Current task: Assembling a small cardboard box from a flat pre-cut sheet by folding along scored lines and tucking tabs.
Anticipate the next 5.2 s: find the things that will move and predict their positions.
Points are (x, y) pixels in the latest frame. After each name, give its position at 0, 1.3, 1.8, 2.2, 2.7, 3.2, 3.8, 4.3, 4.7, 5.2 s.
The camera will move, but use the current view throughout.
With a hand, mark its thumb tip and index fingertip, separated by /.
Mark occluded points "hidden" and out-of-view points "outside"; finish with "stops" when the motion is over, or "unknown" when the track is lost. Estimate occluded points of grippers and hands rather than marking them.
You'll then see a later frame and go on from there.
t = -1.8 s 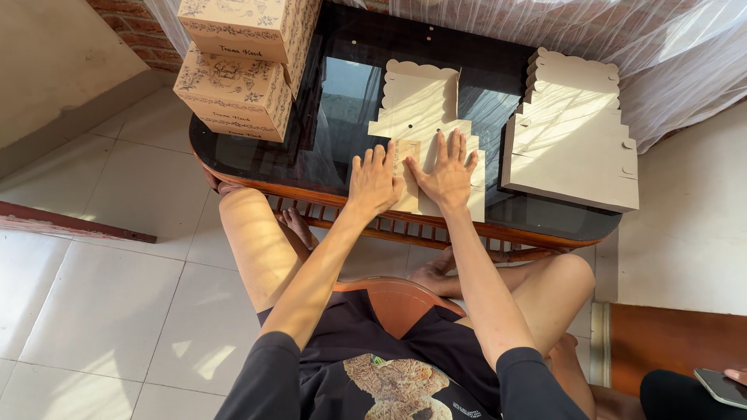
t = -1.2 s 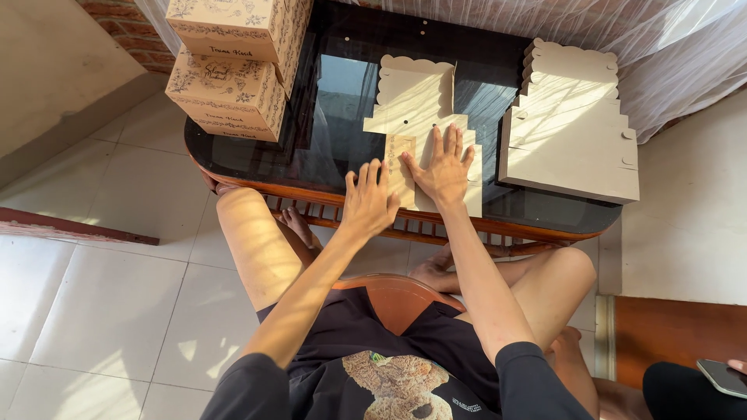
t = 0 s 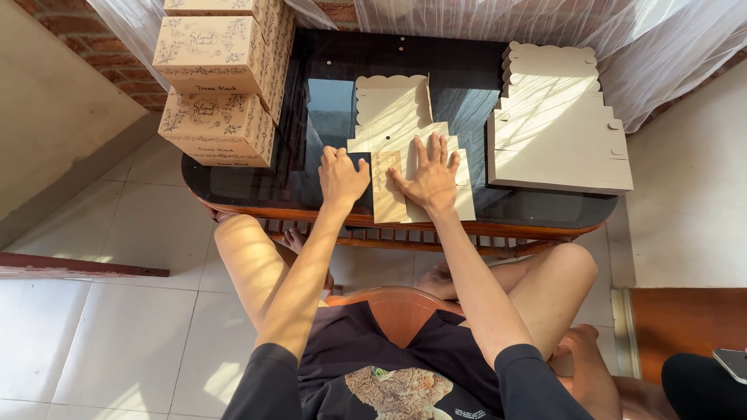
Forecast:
left hand: (362, 163)/(346, 155) (377, 164)/(371, 134) (375, 169)/(370, 144) (364, 150)/(348, 128) (368, 144)/(375, 124) (376, 129)/(376, 109) (374, 110)/(356, 83) (376, 115)/(384, 81) (392, 138)/(388, 99) (447, 220)/(450, 177)
right hand: (387, 170)/(415, 140) (390, 175)/(385, 150) (390, 176)/(385, 149) (389, 175)/(385, 148) (390, 174)/(385, 148) (389, 174)/(385, 147) (390, 174)/(385, 146) (391, 173)/(385, 146) (394, 171)/(388, 147) (444, 150)/(436, 132)

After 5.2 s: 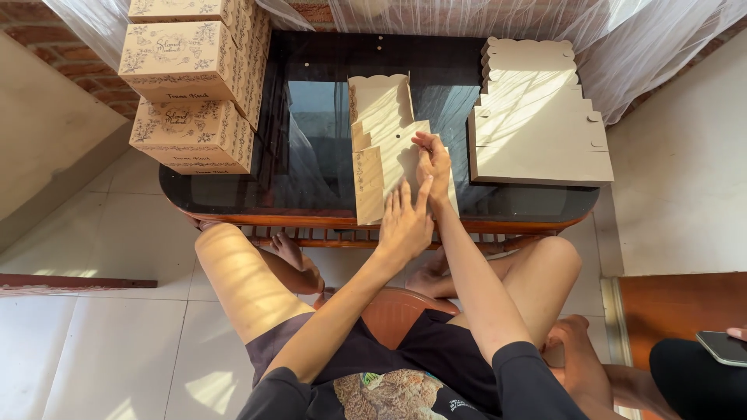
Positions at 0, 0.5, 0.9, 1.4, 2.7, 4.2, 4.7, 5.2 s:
foldable kraft cardboard box with scalloped lid: (391, 148) (387, 152) (390, 144) (385, 138) (382, 138) (383, 134) stops
left hand: (429, 220)/(430, 176) (422, 221)/(407, 187) (430, 206)/(412, 196) (439, 189)/(429, 183) (422, 169)/(415, 174) (419, 158)/(417, 170) (419, 168)/(422, 169) (418, 170)/(417, 173)
right hand: (424, 150)/(415, 131) (418, 153)/(414, 133) (460, 160)/(458, 157) (466, 172)/(459, 171) (430, 164)/(429, 165) (423, 168)/(429, 161) (423, 160)/(431, 157) (429, 164)/(435, 148)

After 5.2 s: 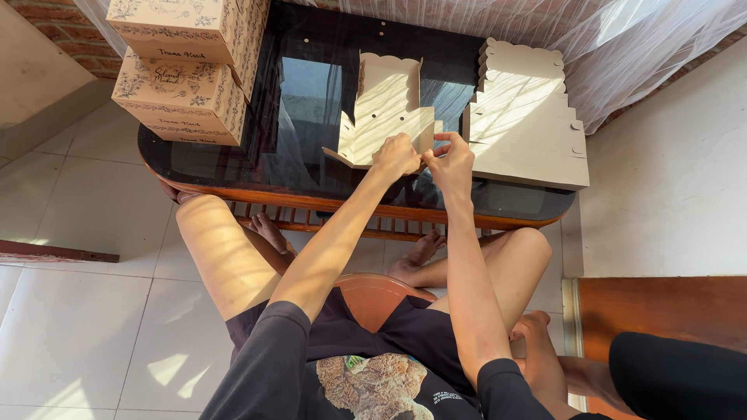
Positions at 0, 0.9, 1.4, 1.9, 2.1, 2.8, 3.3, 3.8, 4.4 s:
left hand: (416, 160)/(415, 163) (334, 155)/(330, 147) (343, 151)/(336, 142) (361, 144)/(362, 153) (354, 147)/(357, 154) (356, 152)/(355, 159) (361, 153)/(358, 158) (360, 149)/(355, 159) (362, 142)/(359, 149)
right hand: (430, 154)/(436, 139) (345, 174)/(346, 168) (359, 149)/(366, 158) (364, 133)/(370, 153) (363, 144)/(368, 149) (367, 149)/(366, 142) (367, 148)/(367, 140) (367, 145)/(366, 140) (371, 151)/(366, 143)

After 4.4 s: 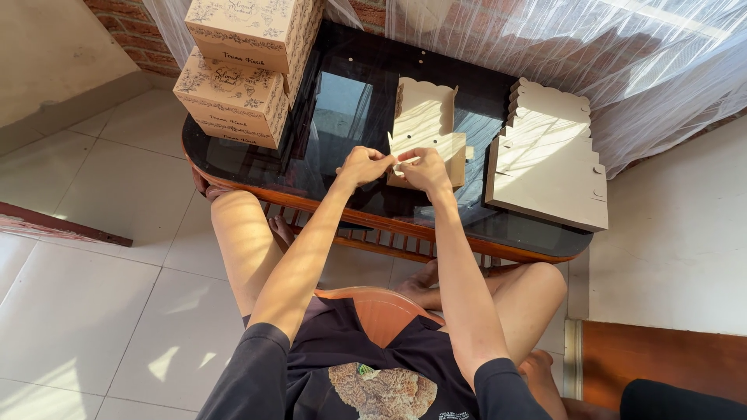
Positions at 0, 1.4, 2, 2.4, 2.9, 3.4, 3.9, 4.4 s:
left hand: (394, 159)/(389, 166) (439, 165)/(436, 152) (439, 174)/(435, 161) (421, 143)/(401, 111) (428, 161)/(438, 151) (452, 186)/(436, 174) (475, 161)/(452, 168) (464, 161)/(453, 161)
right hand: (401, 168)/(396, 161) (478, 143)/(477, 144) (459, 137)/(452, 146) (450, 135)/(457, 140) (457, 139)/(458, 147) (456, 149)/(467, 135) (464, 146)/(461, 156) (465, 142)/(465, 157)

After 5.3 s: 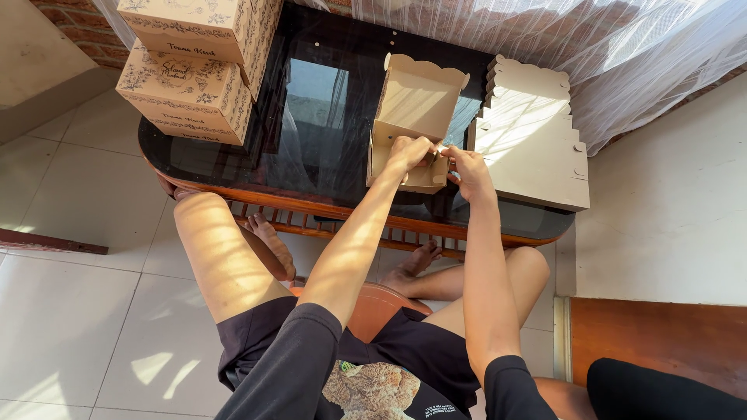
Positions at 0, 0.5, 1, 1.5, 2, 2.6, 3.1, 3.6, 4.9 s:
left hand: (435, 151)/(430, 148) (438, 152)/(433, 150) (439, 150)/(434, 151) (440, 153)/(436, 153) (429, 156)/(432, 160) (376, 137)/(373, 141) (371, 141)/(372, 146) (376, 142)/(371, 149) (381, 140)/(372, 149)
right hand: (442, 150)/(443, 154) (441, 151)/(442, 154) (448, 148)/(449, 155) (442, 149)/(444, 153) (443, 149)/(447, 155) (406, 124)/(408, 132) (381, 144)/(378, 146) stops

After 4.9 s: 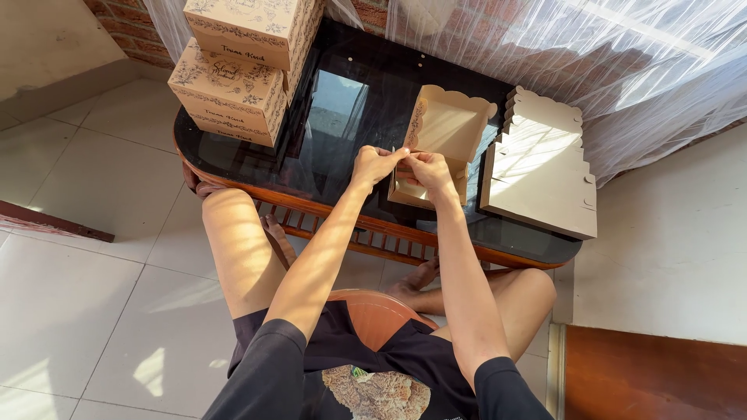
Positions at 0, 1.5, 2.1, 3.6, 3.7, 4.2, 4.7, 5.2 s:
foldable kraft cardboard box with scalloped lid: (439, 149) (436, 154) (437, 157) (436, 171) (436, 171) (432, 181) stops
left hand: (407, 153)/(396, 161) (431, 120)/(412, 99) (405, 115)/(426, 97) (422, 123)/(427, 102) (421, 123)/(429, 101) (443, 132)/(445, 129) (446, 134)/(447, 136) (417, 150)/(430, 121)
right hand: (403, 155)/(399, 161) (475, 128)/(502, 111) (487, 137)/(496, 125) (473, 141)/(486, 132) (472, 140)/(486, 133) (473, 146)/(481, 135) (476, 153)/(486, 147) (482, 166)/(489, 140)

